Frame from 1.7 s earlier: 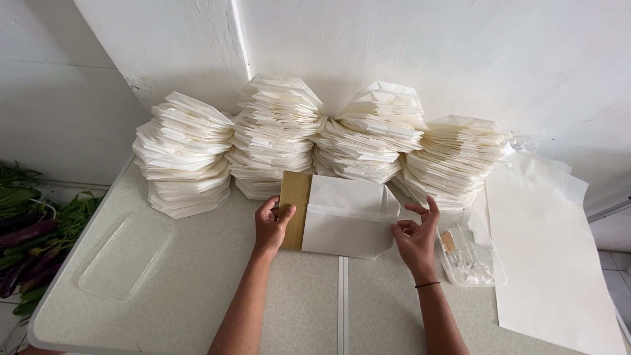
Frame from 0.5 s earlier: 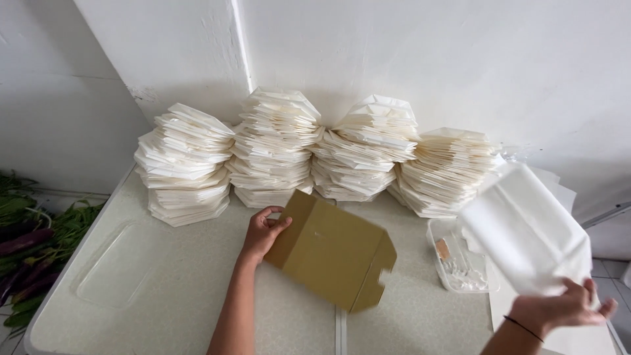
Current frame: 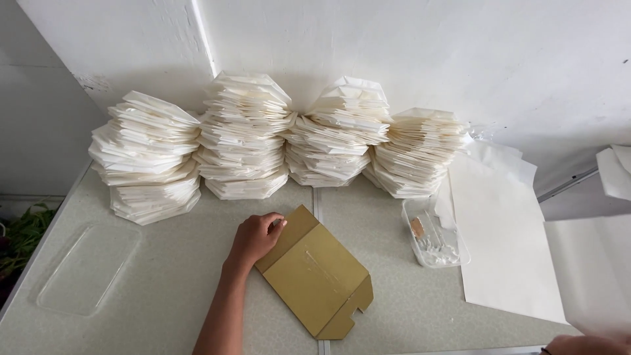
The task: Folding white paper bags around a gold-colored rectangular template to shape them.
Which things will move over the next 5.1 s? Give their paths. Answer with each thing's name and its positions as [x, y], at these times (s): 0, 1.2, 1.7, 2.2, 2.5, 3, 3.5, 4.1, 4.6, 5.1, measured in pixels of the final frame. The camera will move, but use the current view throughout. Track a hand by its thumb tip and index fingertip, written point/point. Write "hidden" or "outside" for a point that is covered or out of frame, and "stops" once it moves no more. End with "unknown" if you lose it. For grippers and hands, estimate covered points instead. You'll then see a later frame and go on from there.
white paper bag: [595, 274] [324, 226] [315, 220] [301, 222] [302, 221] [295, 224] [297, 222] [305, 222] [322, 215] [357, 189]
gold cardboard template: [314, 273] [324, 293] stops
left hand: [283, 224]/[282, 222] [310, 232]/[276, 207] [317, 240]/[320, 236] [316, 236]/[321, 233] [317, 237]/[323, 234] [322, 240]/[327, 237] [318, 240]/[325, 237] [317, 238]/[324, 235] [287, 224]/[299, 224] [286, 223]/[279, 199]
right hand: [623, 311]/outside [374, 245]/[385, 223] [353, 228]/[362, 200] [331, 237]/[339, 227] [334, 237]/[340, 227] [330, 240]/[334, 230] [332, 238]/[336, 227] [337, 234]/[339, 230] [366, 219]/[377, 214] [408, 207]/[434, 198]

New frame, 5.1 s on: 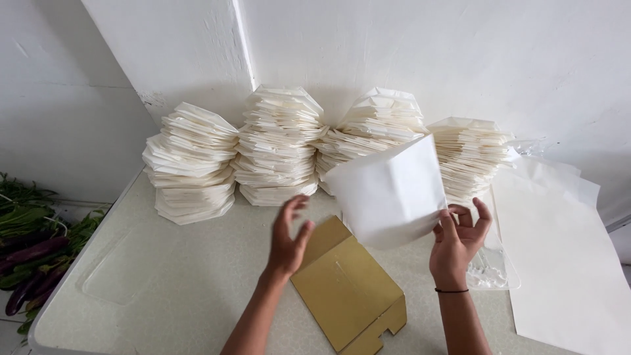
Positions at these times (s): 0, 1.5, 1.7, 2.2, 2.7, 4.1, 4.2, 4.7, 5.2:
white paper bag: [387, 193] [375, 221] [372, 231] [348, 224] [340, 215] [360, 178] [357, 179] [364, 192] [360, 226]
left hand: [313, 220]/[307, 198] [351, 245]/[354, 244] [350, 245]/[352, 245] [320, 229]/[327, 233] [301, 219]/[305, 220] [343, 230]/[338, 229] [339, 226]/[334, 226] [344, 231]/[327, 209] [343, 247]/[341, 230]
right hand: [444, 213]/[474, 204] [359, 244]/[366, 247] [358, 247]/[363, 249] [379, 231]/[382, 233] [406, 222]/[413, 215] [395, 219]/[434, 206] [382, 228]/[420, 212] [356, 241]/[363, 236] [359, 238]/[361, 241]

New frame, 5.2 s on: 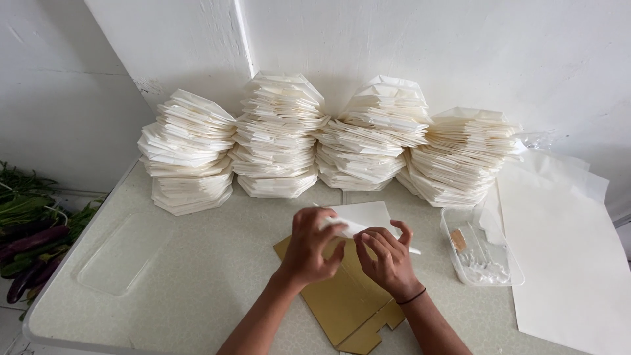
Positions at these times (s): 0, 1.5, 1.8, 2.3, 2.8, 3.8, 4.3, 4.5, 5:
white paper bag: [360, 222] [339, 194] [350, 203] [373, 207] [363, 220] [347, 221] [318, 206] [330, 203] [360, 184]
left hand: [342, 242]/[341, 226] [280, 198]/[283, 195] [296, 202]/[299, 201] [366, 263]/[365, 241] [345, 233]/[345, 231] [327, 229]/[333, 233] [272, 209]/[279, 209] [267, 205]/[271, 202] [316, 219]/[293, 191]
right hand: [359, 234]/[361, 237] [373, 225]/[409, 194] [386, 218]/[410, 196] [399, 214]/[423, 206] [383, 228]/[416, 216] [373, 230]/[377, 227] [404, 214]/[414, 205] [385, 219]/[419, 192] [397, 216]/[416, 196]

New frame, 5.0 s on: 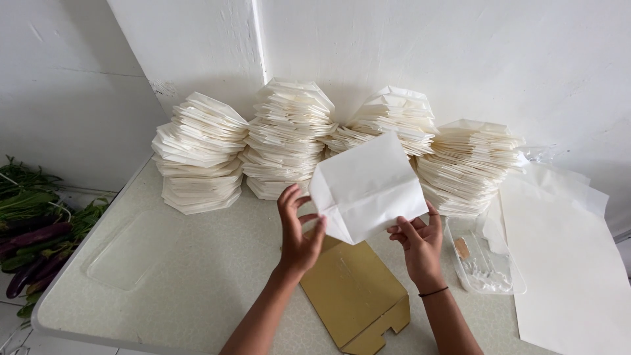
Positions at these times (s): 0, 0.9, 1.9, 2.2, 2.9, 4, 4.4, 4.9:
white paper bag: [367, 188] [373, 217] [356, 221] [354, 218] [356, 227] [363, 218] stops
left hand: [325, 220]/[303, 192] [339, 228]/[343, 229] [340, 233]/[344, 239] [335, 230]/[338, 233] [342, 244]/[334, 237] [337, 231]/[341, 232] [349, 240]/[354, 240] [348, 237]/[352, 237]
right hand: [402, 221]/[421, 202] [398, 237]/[421, 229] [377, 231]/[379, 227] [400, 222]/[402, 217] [408, 223]/[411, 218] [410, 223]/[416, 217] [389, 232]/[396, 226] [381, 235]/[387, 229]

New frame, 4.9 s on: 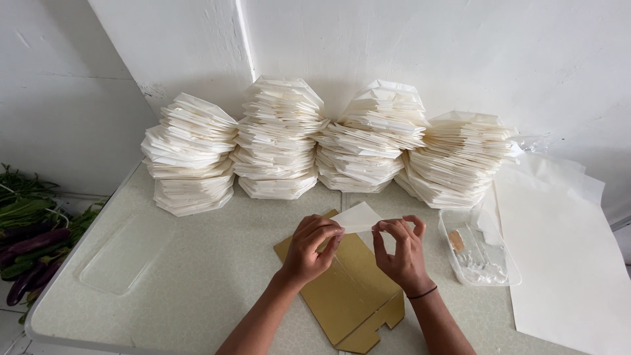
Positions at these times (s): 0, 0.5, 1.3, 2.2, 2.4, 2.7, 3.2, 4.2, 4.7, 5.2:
white paper bag: [356, 219] [352, 220] [325, 208] [357, 210] [374, 211] [378, 215] [365, 219] [353, 220] [350, 211] [341, 202]
left hand: [341, 234]/[344, 234] [349, 238]/[347, 240] [283, 209]/[287, 208] [316, 213]/[309, 197] [355, 256]/[348, 221] [342, 239]/[347, 235] [341, 231]/[346, 229] [327, 228]/[333, 233] [301, 214]/[306, 218] [278, 203]/[280, 202]
right hand: [375, 231]/[379, 225] [361, 237]/[370, 233] [401, 214]/[413, 206] [398, 216]/[419, 196] [404, 215]/[428, 197] [404, 218]/[434, 196] [358, 242]/[376, 234] [369, 230]/[379, 230] [396, 217]/[410, 211] [379, 223]/[404, 194]

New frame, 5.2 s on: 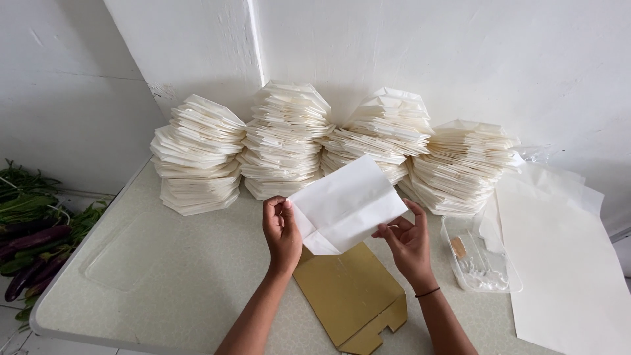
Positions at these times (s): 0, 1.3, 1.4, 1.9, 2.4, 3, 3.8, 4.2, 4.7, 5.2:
white paper bag: [346, 205] [370, 224] [365, 224] [356, 221] [332, 210] [354, 203] [382, 208] [382, 218] [374, 227] [357, 213]
left hand: [285, 204]/[287, 204] [349, 236]/[352, 235] [352, 239]/[354, 236] [334, 228]/[337, 230] [291, 209]/[300, 208] [295, 207]/[297, 205] [370, 268]/[360, 230] [349, 233]/[352, 230] [351, 235]/[358, 236] [313, 215]/[323, 215]
right hand: [383, 227]/[408, 199] [367, 242]/[378, 239] [366, 240]/[373, 241] [381, 229]/[391, 227] [402, 217]/[419, 205] [384, 234]/[393, 207] [405, 219]/[431, 200] [407, 223]/[422, 206] [363, 240]/[370, 240] [401, 219]/[407, 216]

